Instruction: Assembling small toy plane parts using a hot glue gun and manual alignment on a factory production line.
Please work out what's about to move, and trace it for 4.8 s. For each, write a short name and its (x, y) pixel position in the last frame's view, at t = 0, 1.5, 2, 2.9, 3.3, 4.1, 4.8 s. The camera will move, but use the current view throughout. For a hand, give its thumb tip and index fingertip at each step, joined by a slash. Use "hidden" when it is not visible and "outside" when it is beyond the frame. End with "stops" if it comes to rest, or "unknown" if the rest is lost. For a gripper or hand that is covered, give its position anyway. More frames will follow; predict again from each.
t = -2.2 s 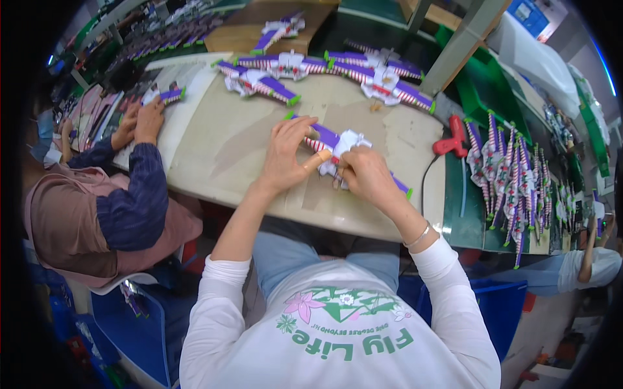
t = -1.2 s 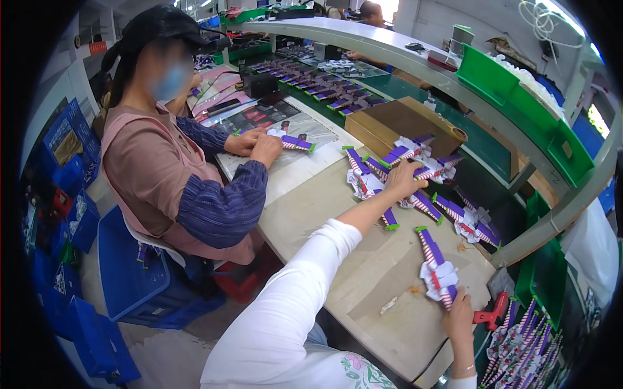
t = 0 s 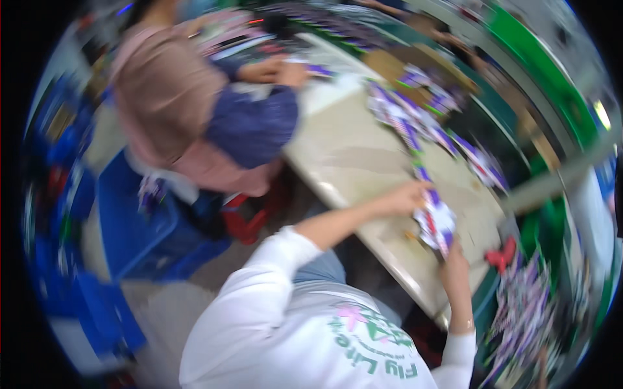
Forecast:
purple and white toy plane wing assembly: (435, 220) (444, 227) (448, 228) (447, 224) (445, 222) (441, 221) (436, 222)
left hand: (428, 206)/(433, 189) (421, 218)/(414, 225) (399, 252)/(409, 231) (417, 237)/(425, 224) (417, 237)/(416, 231) (413, 244)/(406, 239) (404, 218)/(415, 189)
right hand: (450, 261)/(455, 237) (438, 247)/(448, 230) (428, 251)/(437, 229) (429, 240)/(428, 239) (428, 237)/(428, 236) (429, 235)/(431, 235) (422, 244)/(425, 239)

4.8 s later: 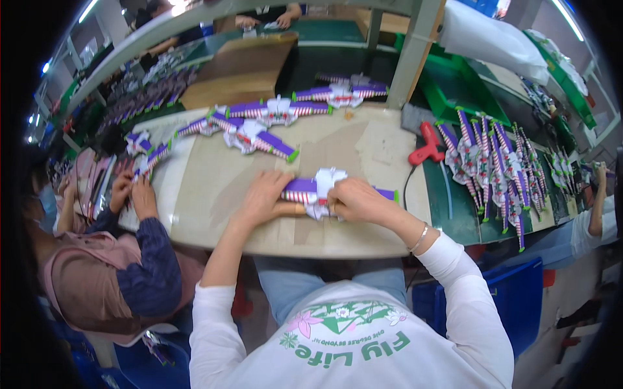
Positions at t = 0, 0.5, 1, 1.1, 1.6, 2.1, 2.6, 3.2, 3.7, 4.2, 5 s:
purple and white toy plane wing assembly: (326, 192) (265, 92) (242, 76) stops
purple and white toy plane wing assembly: (341, 94) (341, 94) (336, 88) (335, 82) (350, 123) (355, 191) (342, 198) (334, 197) (334, 195) (332, 196) (330, 194)
purple and white toy plane wing assembly: (355, 81) (355, 81) (344, 76) (346, 71) (377, 114) (383, 135) stops
left hand: (302, 209)/(291, 178) (252, 122)/(234, 115) (243, 94)/(226, 90) (245, 99)/(228, 91) (293, 154)/(280, 140) (327, 180)/(322, 165) (324, 200)/(324, 186) (328, 237)/(321, 230) (335, 224)/(330, 219) (331, 221)/(325, 216) (328, 216)/(319, 219)
right hand: (339, 212)/(338, 206) (365, 96)/(363, 84) (357, 82)/(351, 65) (353, 71)/(349, 59) (387, 139)/(387, 127) (393, 216)/(388, 193) (376, 208)/(366, 187) (344, 223)/(344, 195) (340, 228)/(338, 208) (343, 216)/(341, 214) (335, 205)/(338, 203)

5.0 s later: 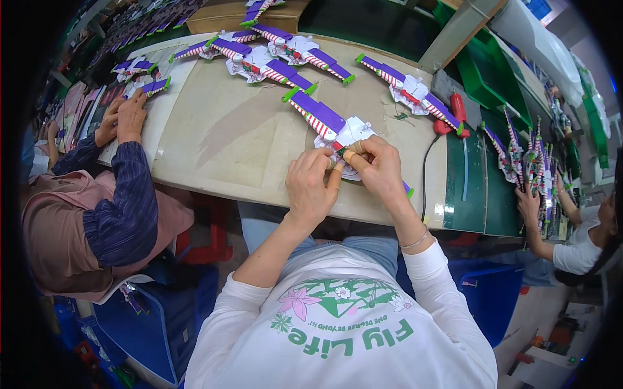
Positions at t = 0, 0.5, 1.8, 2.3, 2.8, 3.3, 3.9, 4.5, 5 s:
purple and white toy plane wing assembly: (349, 142) (349, 139) (351, 143) (357, 139) (354, 162) (327, 27) outside (288, 0) (288, 0)
purple and white toy plane wing assembly: (411, 93) (411, 93) (411, 93) (411, 93) (408, 93) (390, 138) (361, 142) (354, 131) (352, 134)
left hand: (338, 167)/(328, 169) (335, 163)/(327, 159) (338, 145)/(322, 149) (336, 146)/(318, 150) (309, 177)/(302, 143) (299, 58)/(290, 37) (284, 24)/(264, 7) (329, 119)/(328, 104) (355, 187)/(357, 143)
right hand: (347, 156)/(351, 154) (349, 158)/(350, 155) (349, 161)/(349, 157) (346, 164)/(349, 158) (432, 117)/(430, 96) (415, 172)/(419, 135) (403, 174)/(403, 143) (396, 161)/(395, 135) (391, 161)/(388, 133)

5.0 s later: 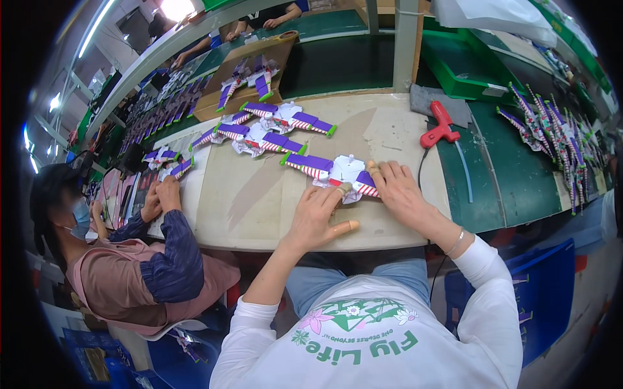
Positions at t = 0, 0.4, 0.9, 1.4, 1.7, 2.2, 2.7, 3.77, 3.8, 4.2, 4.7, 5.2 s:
purple and white toy plane wing assembly: (261, 75) (261, 75) (261, 75) (261, 75) (261, 75) (261, 75) (261, 75) (261, 75) (261, 75) (261, 75) (261, 75) (344, 175)
left hand: (354, 221)/(345, 184) (333, 219)/(322, 199) (343, 210)/(340, 205) (351, 210)/(333, 187) (345, 207)/(330, 191) (337, 202)/(329, 204) (335, 202)/(332, 204) (335, 184)/(326, 187) (335, 185)/(326, 187) (334, 185)/(327, 188) (337, 183)/(327, 186) (327, 182)/(310, 171)
right hand: (385, 190)/(373, 166) (353, 200)/(353, 176) (354, 209)/(350, 184) (348, 195)/(349, 195) (351, 191)/(350, 193) (350, 190)/(351, 187) (347, 187)/(351, 188) (348, 193)/(347, 189) (349, 194)/(347, 190) (347, 194)/(345, 188) (346, 189)/(346, 190) (350, 199)/(346, 185)

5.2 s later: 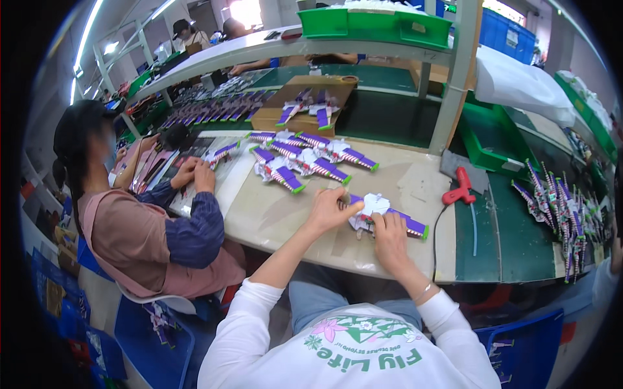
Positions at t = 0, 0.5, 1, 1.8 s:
purple and white toy plane wing assembly: (372, 211) (372, 212) (321, 106) (324, 110)
left hand: (360, 211)/(347, 198) (354, 235)/(349, 207) (321, 126)/(303, 112) (392, 203)/(387, 196)
right hand: (375, 230)/(375, 217) (389, 247)/(396, 231) (390, 250)/(395, 234) (391, 149)/(385, 133)

